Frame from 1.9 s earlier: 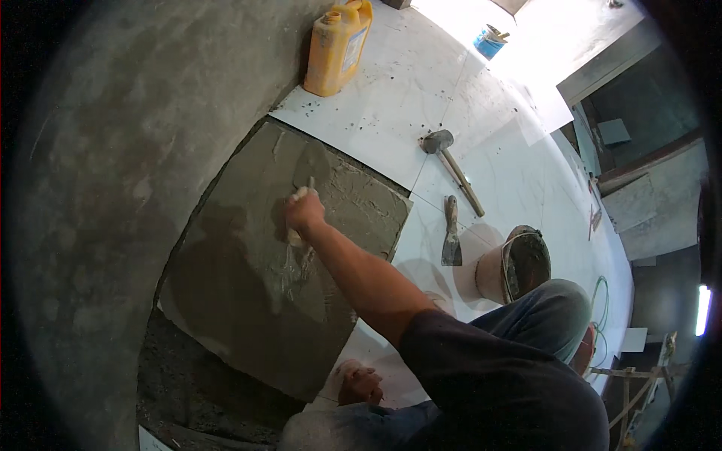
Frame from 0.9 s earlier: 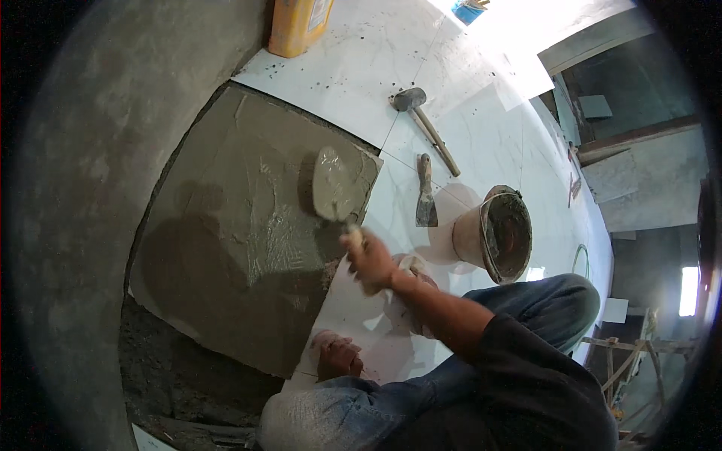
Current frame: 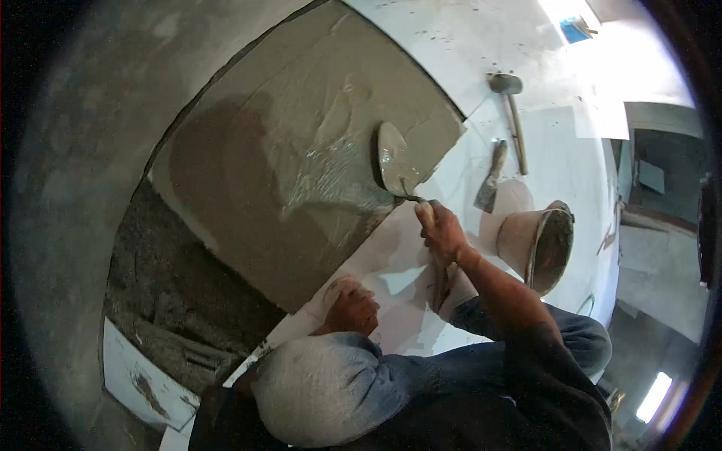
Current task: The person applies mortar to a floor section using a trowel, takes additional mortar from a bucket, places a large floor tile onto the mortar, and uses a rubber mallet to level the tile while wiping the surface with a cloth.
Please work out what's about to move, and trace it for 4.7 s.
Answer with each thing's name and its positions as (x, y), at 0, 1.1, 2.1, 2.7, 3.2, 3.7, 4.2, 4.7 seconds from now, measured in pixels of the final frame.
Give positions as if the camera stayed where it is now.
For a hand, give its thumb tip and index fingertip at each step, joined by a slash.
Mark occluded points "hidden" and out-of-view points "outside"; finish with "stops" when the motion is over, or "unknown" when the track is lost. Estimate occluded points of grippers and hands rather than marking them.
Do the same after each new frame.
rounded trowel with wooden handle: (404, 183) (364, 210) (373, 137) (322, 133) (375, 126) (324, 216) (332, 232) (332, 243)
left hand: (371, 321)/(372, 315) (376, 318)/(375, 314) (376, 312)/(377, 306) (377, 316)/(374, 312) (380, 314)/(379, 308) stops
right hand: (417, 215)/(422, 219) (401, 207)/(409, 188) (390, 160)/(402, 156) (336, 146)/(346, 134) (376, 144)/(385, 152) (347, 217)/(351, 196) (370, 240)/(378, 226) (366, 249)/(369, 237)

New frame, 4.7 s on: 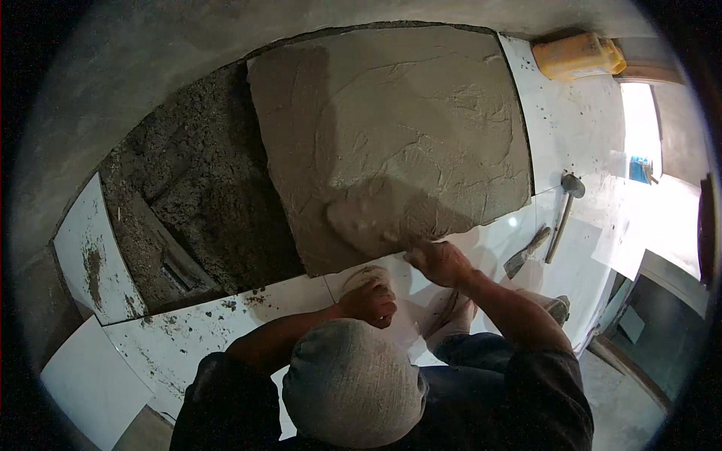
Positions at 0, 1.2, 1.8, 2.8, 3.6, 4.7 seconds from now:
rounded trowel with wooden handle: (386, 232) (365, 242) (443, 95) (511, 198) (535, 334) hidden
large white floor tile with mortar-coated back: (393, 141) (393, 141) (393, 141) (393, 141) (390, 130) (388, 124)
left hand: (389, 315)/(387, 309) (392, 313)/(391, 306) (390, 308)/(387, 307) (404, 315)/(401, 303) (272, 223)/(275, 227) (258, 223)/(264, 225)
right hand: (416, 254)/(418, 245) (402, 247)/(407, 226) (442, 117)/(453, 120) (522, 223)/(525, 231) (540, 339)/(537, 348) (504, 200)/(504, 206)

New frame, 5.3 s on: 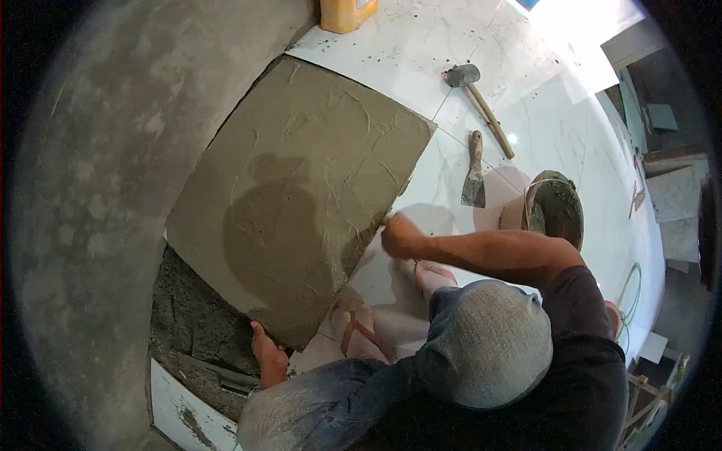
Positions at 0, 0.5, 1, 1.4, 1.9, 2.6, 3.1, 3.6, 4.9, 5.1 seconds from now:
large white floor tile with mortar-coated back: (296, 197) (296, 183) (306, 171) (300, 193) (295, 196) (287, 189) (201, 116) (162, 103) (145, 125) (149, 131)
left hand: (252, 322)/(266, 319) (255, 321)/(273, 313) (264, 308)/(286, 304) (258, 321)/(275, 321) (256, 326)/(266, 325) (213, 348)/(225, 340) (120, 338)/(121, 326) (100, 332)/(102, 331) (102, 349)/(97, 339) (103, 341)/(97, 332)
right hand: (390, 243)/(395, 241) (262, 372)/(250, 367) (209, 330)/(202, 310) (353, 77)/(356, 56) (404, 100)/(412, 115) (416, 40)/(397, 51) outside (295, 16)/outside (288, 62)/(292, 44) (284, 67)/(290, 46)

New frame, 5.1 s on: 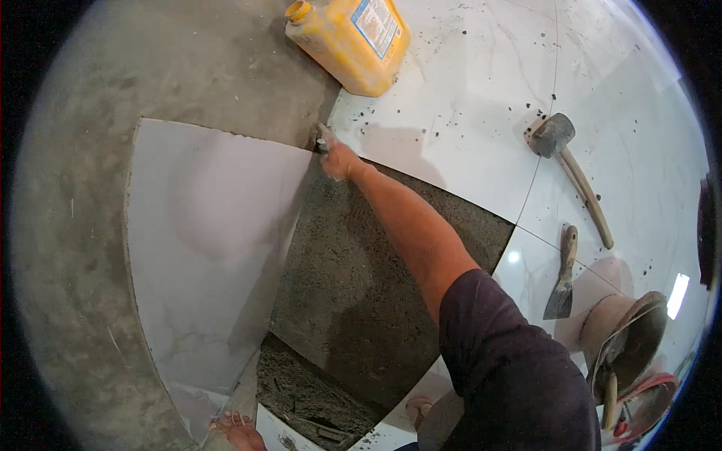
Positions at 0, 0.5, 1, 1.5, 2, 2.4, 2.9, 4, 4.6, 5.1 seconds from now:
large white floor tile with mortar-coated back: (212, 254) (211, 247) (200, 303) (206, 344) (192, 379) (193, 371) (203, 360) (188, 339) (203, 271) (226, 261)
left hand: (219, 424)/(212, 415) (209, 422)/(209, 410) (216, 413)/(217, 405) (197, 400)/(207, 393) (195, 395)/(204, 386) (229, 377)/(225, 374) (265, 349)/(259, 345) (182, 396)/(186, 390) (204, 378)/(210, 376) (240, 362)/(245, 362)
right hand: (325, 159)/(322, 126) (297, 166)/(313, 110) (97, 221)/(104, 75) unknown

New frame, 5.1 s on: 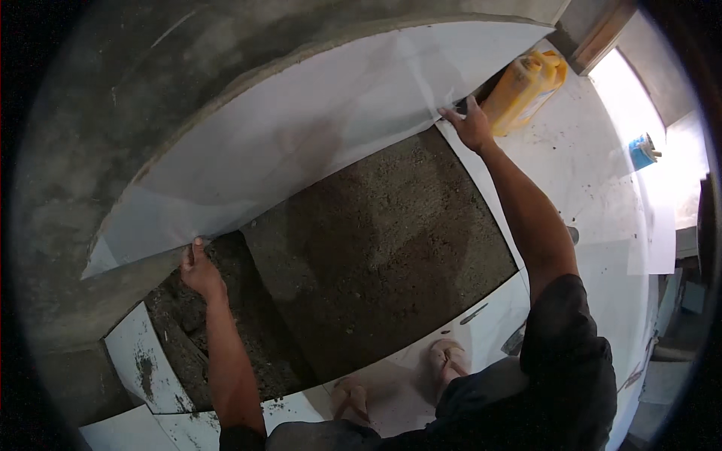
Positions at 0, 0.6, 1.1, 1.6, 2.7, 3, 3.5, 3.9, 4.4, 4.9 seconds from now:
large white floor tile with mortar-coated back: (310, 124) (298, 124) (325, 183) (369, 279) (378, 246) (379, 246) (400, 248) (406, 249) (397, 248) (395, 247)
left hand: (196, 238)/(195, 243) (171, 262)/(178, 260) (177, 353)/(187, 363) (252, 339)/(253, 357) (271, 311)/(269, 317) (272, 310)/(270, 314) (267, 306)/(270, 318) (268, 302)/(272, 314) (271, 311)/(274, 316) (273, 316)/(271, 315)
right hand: (443, 110)/(461, 97) (453, 114)/(465, 97) (546, 197)/(540, 201) (489, 224)/(496, 239) (472, 202)/(479, 212) (474, 200)/(481, 206) (526, 175)/(517, 179) (535, 235)/(532, 238) (515, 263)/(520, 248) (518, 265)/(526, 247)

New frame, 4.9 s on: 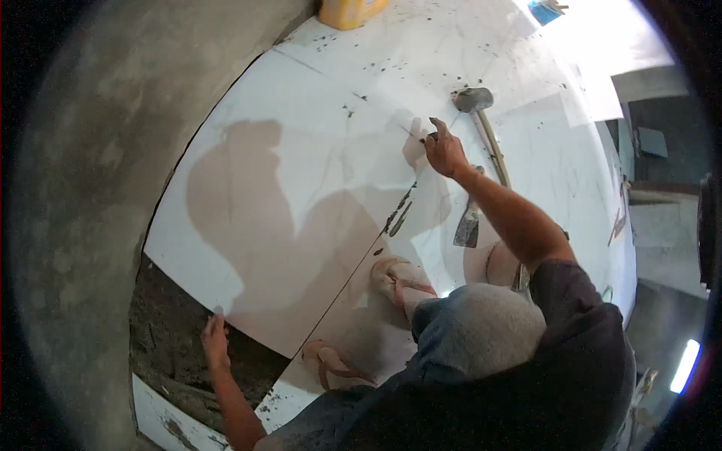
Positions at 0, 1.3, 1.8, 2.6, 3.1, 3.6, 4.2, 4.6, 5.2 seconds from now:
left hand: (218, 317)/(219, 317) (204, 333)/(192, 324) (249, 322)/(232, 307) outside unknown
right hand: (430, 148)/(432, 126) (589, 271)/(597, 248) (586, 314)/(593, 310) outside outside (583, 426)/(577, 425) (644, 292)/(641, 290) (656, 130)/(653, 135) (630, 68)/(628, 71)

